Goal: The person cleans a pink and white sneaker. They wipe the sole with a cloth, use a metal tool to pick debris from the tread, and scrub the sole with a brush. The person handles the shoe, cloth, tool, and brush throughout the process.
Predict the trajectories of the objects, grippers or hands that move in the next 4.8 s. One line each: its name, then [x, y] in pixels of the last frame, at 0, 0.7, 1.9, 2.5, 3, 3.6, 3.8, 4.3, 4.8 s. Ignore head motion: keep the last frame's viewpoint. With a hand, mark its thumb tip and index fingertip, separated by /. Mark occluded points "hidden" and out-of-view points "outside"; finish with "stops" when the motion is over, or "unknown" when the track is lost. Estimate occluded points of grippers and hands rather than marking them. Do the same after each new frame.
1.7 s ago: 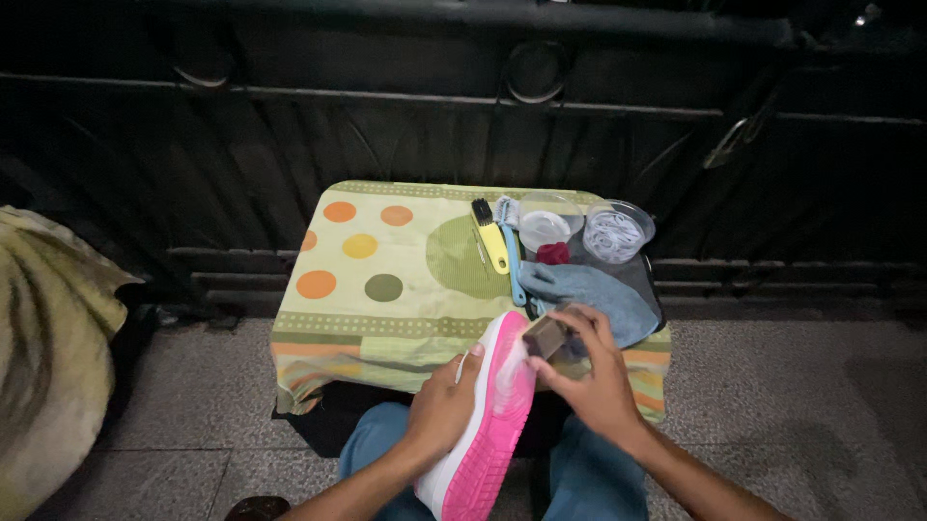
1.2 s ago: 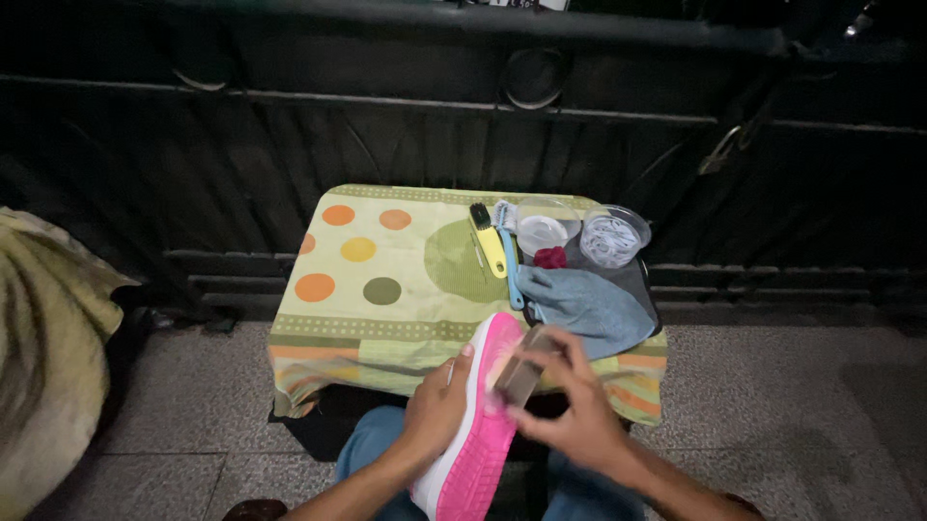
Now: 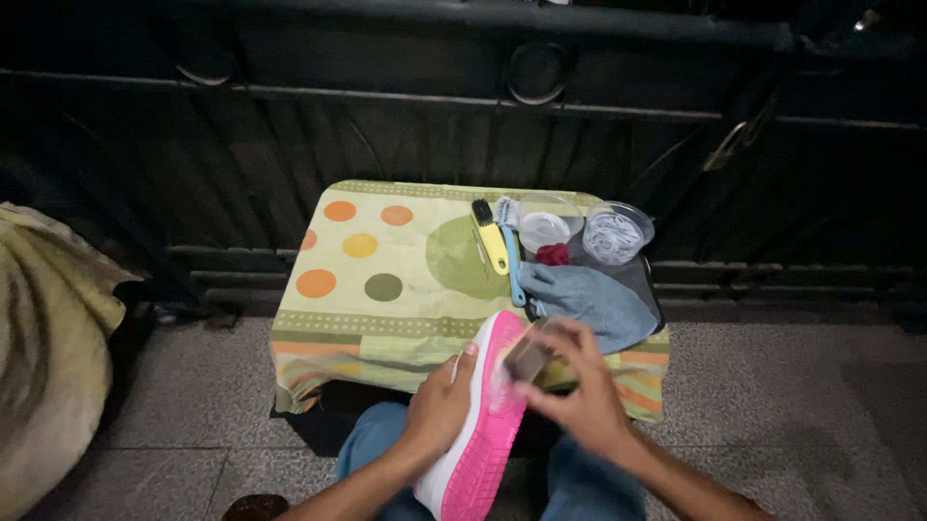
wooden block scrub brush: [532, 353] [532, 353] [543, 340] [531, 354] [541, 340] [517, 367] [534, 350] [516, 372] [531, 351]
right hand: [519, 390]/[527, 335] [519, 391]/[528, 334] [529, 366]/[543, 319] [519, 388]/[527, 335] [526, 368]/[538, 321] [505, 408]/[512, 349] [518, 386]/[529, 335] [506, 417]/[511, 356] [519, 385]/[528, 331]

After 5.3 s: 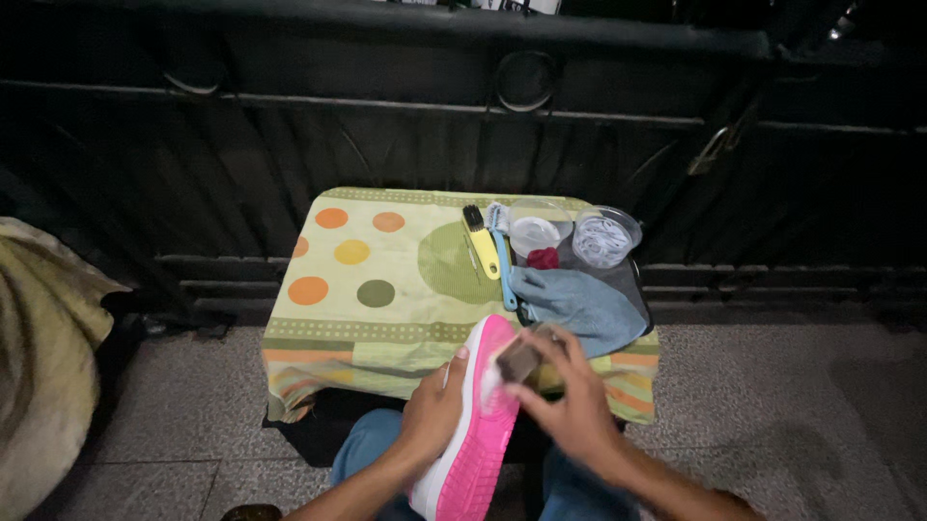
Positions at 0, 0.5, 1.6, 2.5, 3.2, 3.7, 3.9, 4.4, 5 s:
wooden block scrub brush: [523, 356] [505, 376] [514, 367] [525, 353] [524, 356] [533, 343] [512, 370] [532, 344] [522, 359]
right hand: [509, 390]/[521, 334] [497, 421]/[502, 360] [504, 413]/[513, 353] [514, 384]/[523, 332] [510, 388]/[521, 333] [521, 370]/[535, 322] [501, 414]/[509, 351] [521, 373]/[534, 323] [507, 399]/[517, 342]

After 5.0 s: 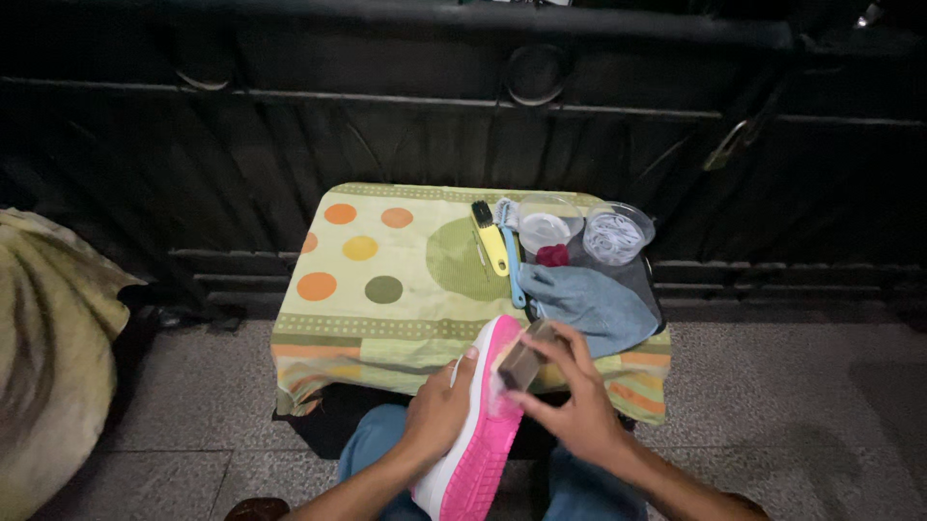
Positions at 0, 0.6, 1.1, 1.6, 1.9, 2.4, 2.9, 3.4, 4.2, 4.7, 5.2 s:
wooden block scrub brush: [527, 356] [533, 351] [533, 347] [532, 351] [551, 329] [521, 366] [552, 330] [511, 390] [519, 372] [528, 354] [537, 338]
left hand: [471, 352]/[474, 368] [478, 358]/[482, 377] [478, 358]/[487, 370] [482, 361]/[490, 380] [487, 361]/[488, 387] [489, 365]/[489, 378] [493, 366]/[487, 394] [482, 359]/[477, 374] [475, 347]/[488, 355] [463, 336]/[488, 348] [457, 332]/[490, 354]
right hand: [512, 396]/[522, 339] [520, 389]/[530, 333] [517, 389]/[529, 332] [517, 397]/[525, 335] [535, 361]/[552, 307] [510, 416]/[514, 352] [540, 356]/[551, 308] [497, 435]/[500, 379] [507, 420]/[513, 359] [511, 396]/[523, 340] [520, 377]/[532, 322]

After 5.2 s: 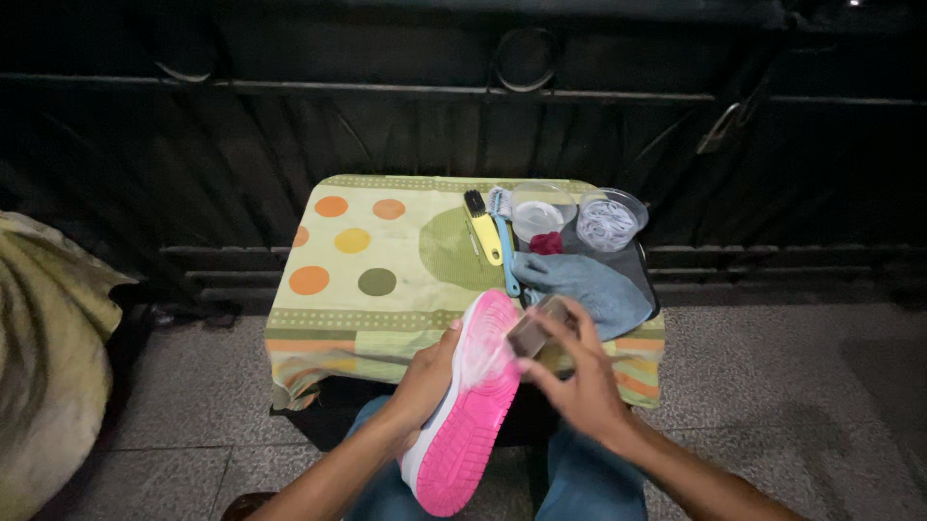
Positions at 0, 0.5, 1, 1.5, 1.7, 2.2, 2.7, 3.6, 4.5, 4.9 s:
pink and white sneaker: [468, 402] [462, 396] [468, 390] [471, 406] [480, 410] [481, 412] [483, 415] [473, 406] [473, 403] [479, 394]
wooden block scrub brush: [536, 329] [509, 367] [546, 325] [529, 343] [549, 321] [550, 322] [560, 330] [561, 320] [563, 317] [547, 349]
left hand: [456, 323]/[489, 345] [447, 314]/[481, 337] [445, 310]/[480, 331] [461, 328]/[495, 346] [471, 332]/[504, 343] [479, 340]/[490, 346] [489, 351]/[472, 378] [496, 355]/[466, 372] [493, 356]/[470, 357] [491, 349]/[461, 370]
right hand: [520, 367]/[531, 312] [498, 416]/[499, 362] [526, 359]/[540, 310] [516, 388]/[519, 336] [531, 356]/[541, 308] [536, 355]/[543, 307] [547, 340]/[554, 305] [546, 344]/[556, 297] [565, 325]/[563, 296] [561, 321]/[529, 333]

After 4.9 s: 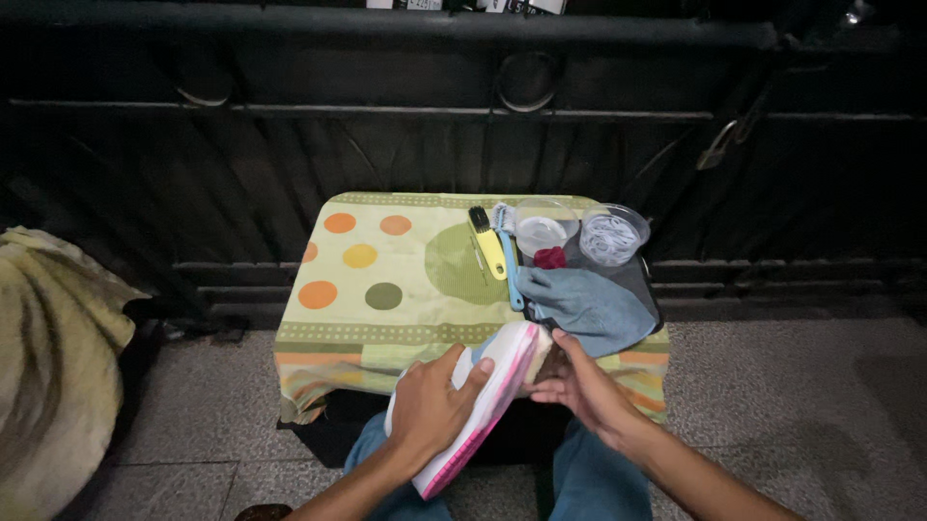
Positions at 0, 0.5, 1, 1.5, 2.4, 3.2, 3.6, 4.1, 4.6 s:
pink and white sneaker: [477, 407] [472, 401] [473, 404] [469, 395] [475, 407] [480, 431] [471, 424] stops
wooden block scrub brush: [545, 362] [551, 341] [545, 354] [532, 367] [561, 325] [538, 342] [523, 349] [511, 372] [504, 372]
left hand: [488, 362]/[460, 383] [486, 357]/[458, 378] [487, 359]/[466, 375] [477, 349]/[459, 364] [491, 361]/[468, 379] [473, 350]/[511, 372] [461, 344]/[495, 378] stops
right hand: [558, 334]/[527, 345] [573, 328]/[541, 328] [568, 337]/[531, 341] [553, 343]/[519, 357] [576, 324]/[562, 327] [520, 381]/[528, 326] [512, 387]/[514, 337] [499, 416]/[502, 376] [496, 420]/[493, 369]

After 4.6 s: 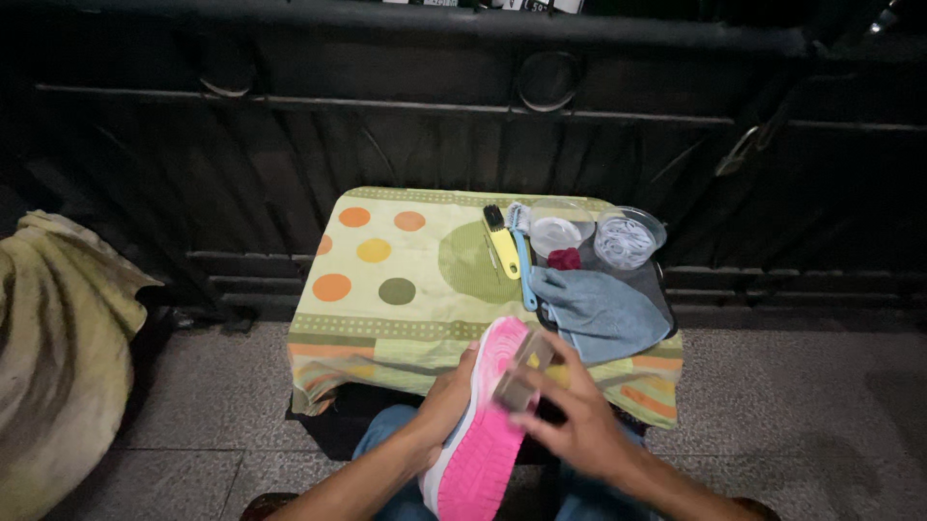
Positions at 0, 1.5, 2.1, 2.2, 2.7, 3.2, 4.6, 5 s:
wooden block scrub brush: [523, 370] [516, 395] [500, 429] [518, 397] [508, 418] [525, 380] [505, 413] [508, 402]
left hand: [474, 344]/[511, 374] [486, 351]/[505, 376] [495, 358]/[501, 382] [495, 356]/[502, 372] [485, 346]/[503, 378] [481, 349]/[515, 382] [469, 339]/[502, 362] [465, 333]/[493, 353]
right hand: [513, 418]/[513, 367] [507, 451]/[503, 395] [499, 481]/[486, 439] [509, 448]/[506, 399] [505, 470]/[494, 427] [513, 443]/[513, 388] [501, 471]/[496, 415] [503, 457]/[504, 404]

